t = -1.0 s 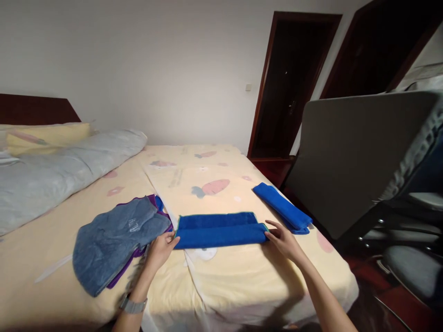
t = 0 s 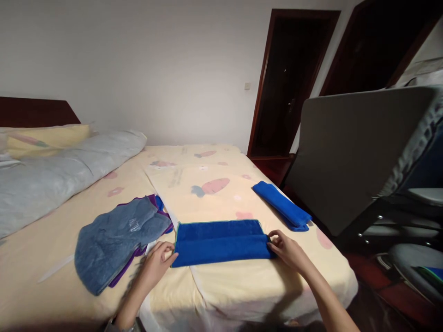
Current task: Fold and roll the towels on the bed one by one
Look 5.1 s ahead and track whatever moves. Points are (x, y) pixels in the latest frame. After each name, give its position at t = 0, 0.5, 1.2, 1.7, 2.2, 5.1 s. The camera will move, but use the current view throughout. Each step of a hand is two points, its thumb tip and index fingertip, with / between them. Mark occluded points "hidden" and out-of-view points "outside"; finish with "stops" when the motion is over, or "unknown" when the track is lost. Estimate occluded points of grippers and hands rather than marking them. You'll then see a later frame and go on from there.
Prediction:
blue towel with green trim: (221, 243) (221, 238) (218, 226) (227, 246) (235, 235) hidden
right hand: (271, 244)/(269, 239) (270, 238)/(264, 236) (255, 223)/(255, 220) (275, 233)/(272, 230) (291, 215)/(290, 211) unknown

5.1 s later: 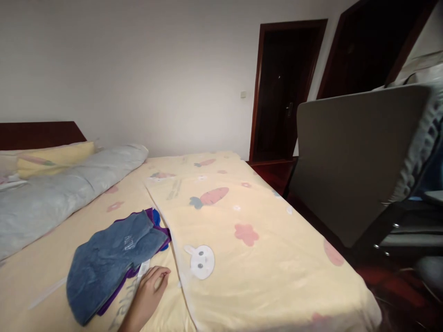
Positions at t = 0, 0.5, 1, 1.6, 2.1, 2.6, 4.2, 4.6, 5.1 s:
gray-blue towel with white lettering: (113, 259) (113, 259) (113, 259) (107, 255) (173, 266) (252, 233) hidden hidden hidden
left hand: (167, 275)/(171, 276) (164, 272)/(168, 272) (130, 271)/(132, 263) (131, 264)/(133, 264) (195, 301)/(202, 302) (132, 265)/(131, 252) unknown

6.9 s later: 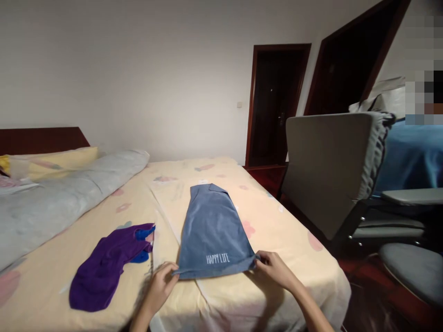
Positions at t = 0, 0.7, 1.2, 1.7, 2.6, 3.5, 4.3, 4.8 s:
left hand: (177, 272)/(178, 275) (184, 266)/(185, 269) (187, 266)/(186, 273) (186, 268)/(186, 268) (182, 273)/(187, 272) unknown
right hand: (254, 257)/(256, 266) (250, 254)/(250, 258) (254, 257)/(261, 267) (254, 258)/(260, 266) (257, 249)/(256, 253) (249, 241)/(247, 243) (255, 244)/(253, 237) (254, 254)/(254, 248)

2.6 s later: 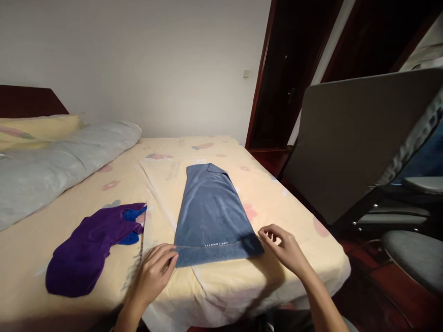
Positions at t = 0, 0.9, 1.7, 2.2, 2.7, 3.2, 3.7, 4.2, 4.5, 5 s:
gray-blue towel with white lettering: (213, 216) (210, 208) (211, 209) (212, 214) (213, 213) (213, 212) (211, 205) (211, 202) (212, 203) (213, 214)
right hand: (260, 234)/(259, 237) (250, 224)/(246, 225) (257, 228)/(255, 220) (255, 237)/(255, 231) (256, 236)/(257, 230) (259, 249)/(244, 239) (252, 227)/(248, 224) (249, 221)/(249, 223) (250, 216)/(246, 218) (256, 233)/(255, 230)

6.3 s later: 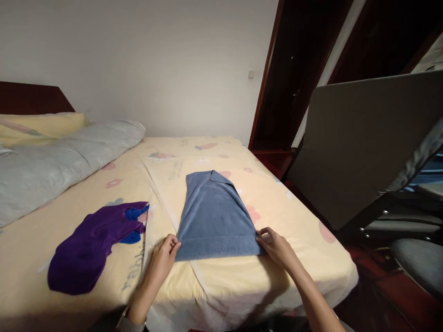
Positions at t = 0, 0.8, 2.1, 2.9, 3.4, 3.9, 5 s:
gray-blue towel with white lettering: (215, 217) (215, 217) (214, 206) (216, 208) (214, 218) (215, 219) (214, 222)
left hand: (178, 243)/(176, 246) (195, 262)/(200, 239) (179, 226)/(179, 233) (181, 224)/(174, 225) (181, 235)/(179, 238) (178, 236)/(174, 239) (191, 265)/(199, 244)
right hand: (258, 238)/(259, 235) (241, 248)/(239, 230) (252, 222)/(251, 223) (257, 220)/(258, 224) (257, 234)/(261, 240) (258, 232)/(261, 235) (241, 261)/(235, 235)

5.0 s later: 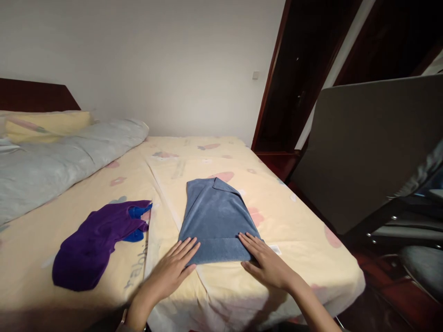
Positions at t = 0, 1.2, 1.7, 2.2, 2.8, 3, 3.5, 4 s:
gray-blue towel with white lettering: (217, 222) (217, 210) (218, 218) (217, 232) stops
right hand: (244, 263)/(238, 236) (254, 221)/(256, 227) (262, 228)/(264, 233) (263, 251)/(261, 245) (223, 251)/(218, 234) (233, 252)/(230, 234) (238, 231)/(233, 222) (220, 196)/(220, 193)

